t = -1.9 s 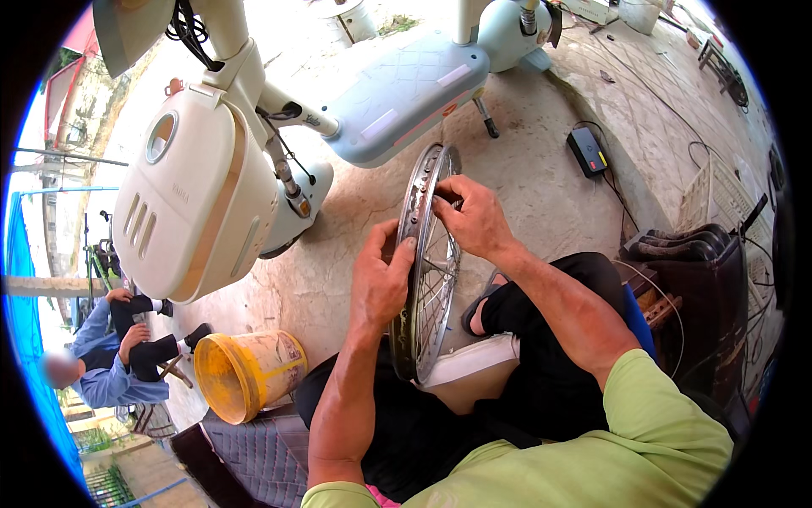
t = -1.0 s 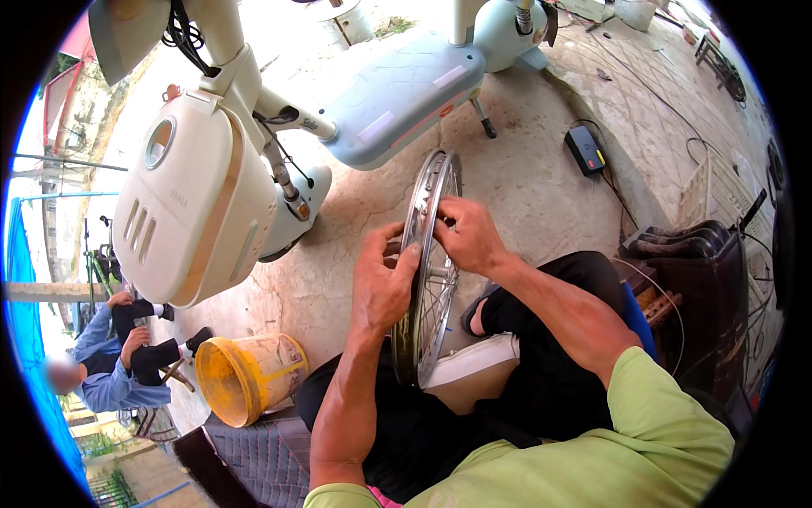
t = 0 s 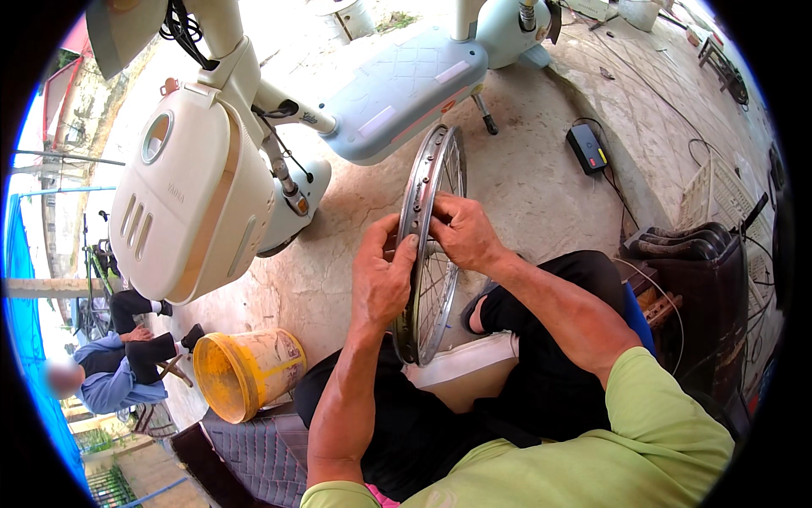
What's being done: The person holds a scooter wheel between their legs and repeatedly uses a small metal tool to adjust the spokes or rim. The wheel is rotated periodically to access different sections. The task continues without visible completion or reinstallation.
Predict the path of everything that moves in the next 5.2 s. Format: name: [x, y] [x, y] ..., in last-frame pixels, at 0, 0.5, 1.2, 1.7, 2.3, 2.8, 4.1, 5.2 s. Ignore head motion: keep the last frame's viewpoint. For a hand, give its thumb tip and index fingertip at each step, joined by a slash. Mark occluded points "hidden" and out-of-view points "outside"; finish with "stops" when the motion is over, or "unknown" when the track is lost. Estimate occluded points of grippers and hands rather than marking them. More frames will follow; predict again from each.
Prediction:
chrome spoked wheel rim: [429, 245] [430, 247] [422, 255] [432, 252] [442, 266] [427, 278] [416, 279] [431, 282]
small metal spoke wrench: [443, 220] [443, 221] hidden hidden hidden hidden [568, 431] hidden
left hand: [411, 239]/[404, 220] [415, 240]/[409, 220] [424, 240]/[415, 222] [434, 234]/[428, 224] [438, 239]/[432, 240] [406, 254]/[408, 245] [376, 250]/[384, 254] [423, 245]/[424, 252]
right hand: [420, 218]/[415, 215] [423, 219]/[421, 213] [441, 187]/[436, 188] [449, 180]/[438, 177] [442, 179]/[432, 183] [419, 215]/[411, 202] [557, 437]/[548, 427] [517, 341]/[511, 329]

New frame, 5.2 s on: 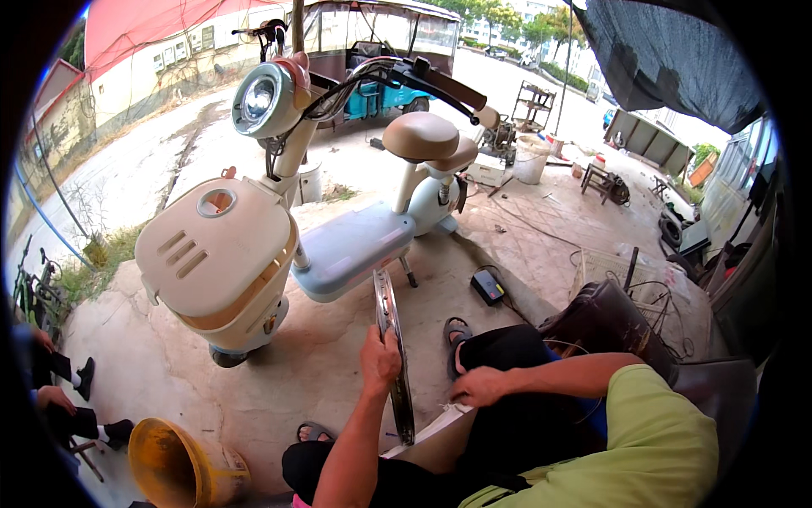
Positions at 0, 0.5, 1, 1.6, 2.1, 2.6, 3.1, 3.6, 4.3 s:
chrome spoked wheel rim: [395, 357] [387, 350] [396, 340] [394, 337] [388, 333] [390, 329] [389, 327] [387, 327] [386, 336]
left hand: [390, 328]/[387, 338] [383, 330]/[383, 339] [398, 331]/[399, 338] [397, 339]/[396, 347] [390, 336]/[381, 343] [390, 327]/[380, 329] [386, 320]/[380, 328] [387, 320]/[380, 329] [378, 319]/[371, 321]
right hand: [462, 402]/[454, 400] [386, 308]/[382, 311] [391, 291]/[386, 291] [393, 293]/[386, 296] [385, 298]/[379, 300] [385, 303]/[384, 300] [388, 310]/[383, 312] [388, 313]/[384, 309] [386, 303]/[383, 297]

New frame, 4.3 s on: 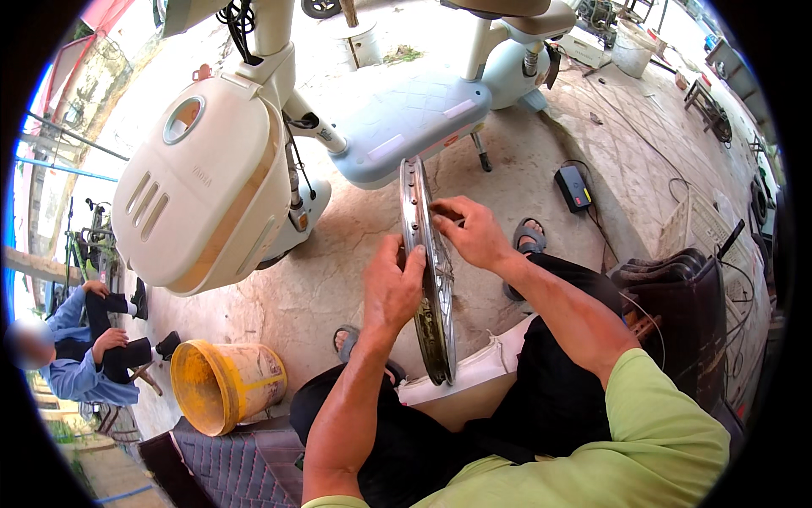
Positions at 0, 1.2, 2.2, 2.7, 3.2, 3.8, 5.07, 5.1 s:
small metal spoke wrench: [454, 221] [447, 258] [439, 248] [455, 225] [448, 232] [455, 213] [450, 274] [451, 274]
left hand: [418, 248]/[412, 245] [420, 253]/[410, 241] [407, 241]/[404, 227] [414, 249]/[405, 229] [420, 256]/[411, 235] stops
right hand: [437, 218]/[434, 206] [435, 261]/[429, 252] [425, 247]/[421, 242] [436, 223]/[431, 212] [429, 227]/[423, 229] [443, 215]/[440, 207] [433, 271]/[423, 260] [433, 272]/[423, 260]

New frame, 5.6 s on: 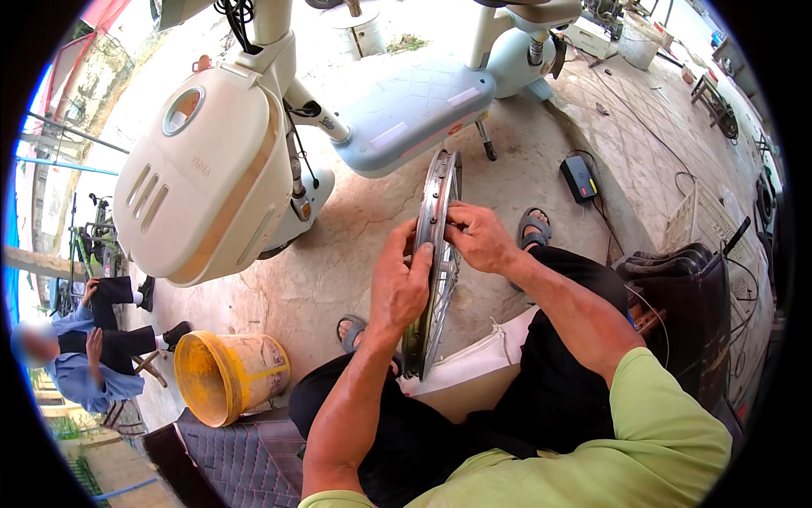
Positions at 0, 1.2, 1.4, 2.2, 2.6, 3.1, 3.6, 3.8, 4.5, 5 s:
small metal spoke wrench: [457, 226] [457, 261] [457, 244] [445, 237] [448, 234] [452, 230] [451, 243] [453, 243] hidden hidden
left hand: [427, 246]/[421, 221] [428, 248]/[420, 230] [426, 246]/[419, 232] [416, 247]/[407, 230] [423, 247]/[411, 229] [427, 244]/[414, 222] [420, 234]/[409, 220] [423, 233]/[413, 222] [424, 233]/[414, 220] [412, 236]/[403, 224]
right hand: [440, 228]/[432, 221] [442, 264]/[432, 255] [445, 247]/[440, 238] [427, 232]/[420, 227] [430, 230]/[423, 226] [431, 227]/[427, 222] [431, 240]/[424, 234] [435, 239]/[428, 233] [460, 216]/[458, 210] [507, 409]/[484, 384]

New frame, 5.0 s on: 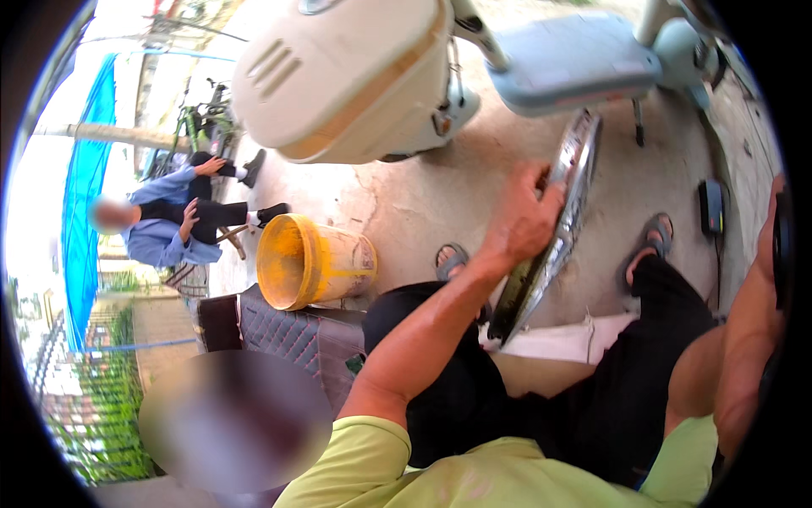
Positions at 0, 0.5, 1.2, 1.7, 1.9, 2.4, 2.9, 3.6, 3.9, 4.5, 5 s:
chrome spoked wheel rim: [552, 231] [560, 222] [552, 232] [550, 239] [541, 244] [563, 243] [564, 248] [557, 252] [559, 253] [563, 252] [556, 251]
left hand: [558, 186]/[550, 171] [563, 192]/[559, 180] [564, 194]/[558, 178] [565, 206]/[557, 198] [560, 200]/[554, 194] [580, 192]/[573, 188] [588, 196]/[580, 191] [575, 196]/[569, 190] [579, 198]/[573, 193] [591, 197]/[579, 199] [582, 196]/[572, 199]
right hand: [633, 431]/[643, 394] [674, 449]/[693, 418] unknown

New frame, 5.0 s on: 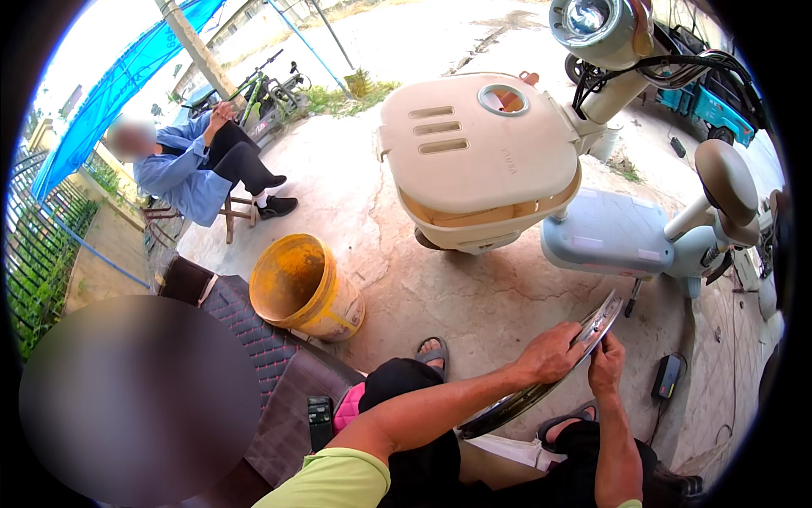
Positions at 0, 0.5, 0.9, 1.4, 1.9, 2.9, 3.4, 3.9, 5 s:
chrome spoked wheel rim: [551, 373] [551, 374] [551, 373] [551, 371] [547, 372] [559, 363] [561, 358] [557, 362] [552, 371]
left hand: [587, 341]/[576, 341] [588, 342]/[577, 341] [588, 341]/[576, 340] [586, 338]/[579, 328] stops
right hand: [594, 335]/[589, 333] [596, 334]/[590, 332] [596, 333]/[588, 332] [597, 333]/[591, 325] [599, 333]/[592, 325] [572, 355]/[566, 357] [577, 348]/[573, 346] [580, 344]/[578, 335] [593, 337]/[591, 330]

